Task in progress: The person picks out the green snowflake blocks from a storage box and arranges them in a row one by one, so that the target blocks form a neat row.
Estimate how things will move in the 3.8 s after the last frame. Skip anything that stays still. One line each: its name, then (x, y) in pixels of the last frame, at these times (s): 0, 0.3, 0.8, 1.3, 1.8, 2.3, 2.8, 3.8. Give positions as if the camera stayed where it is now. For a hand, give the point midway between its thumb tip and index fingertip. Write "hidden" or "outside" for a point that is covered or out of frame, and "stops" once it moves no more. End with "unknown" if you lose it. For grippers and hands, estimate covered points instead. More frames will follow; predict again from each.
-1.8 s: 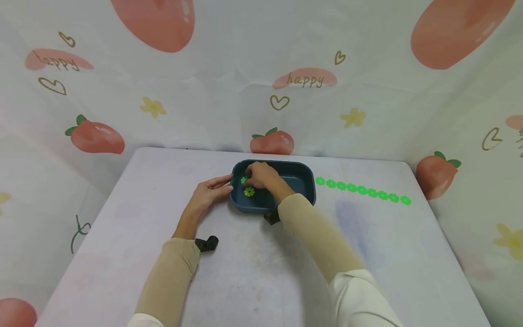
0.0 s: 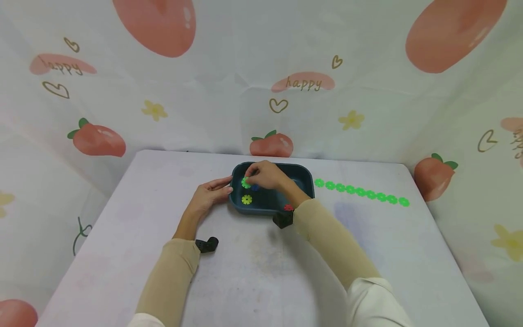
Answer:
green snowflake block: (245, 183) (252, 179) (276, 172) (293, 170) (311, 173) (336, 173) (365, 177) hidden
right hand: (243, 181) (248, 177) (275, 169) (292, 168) (312, 170) (339, 172) (369, 176) unknown

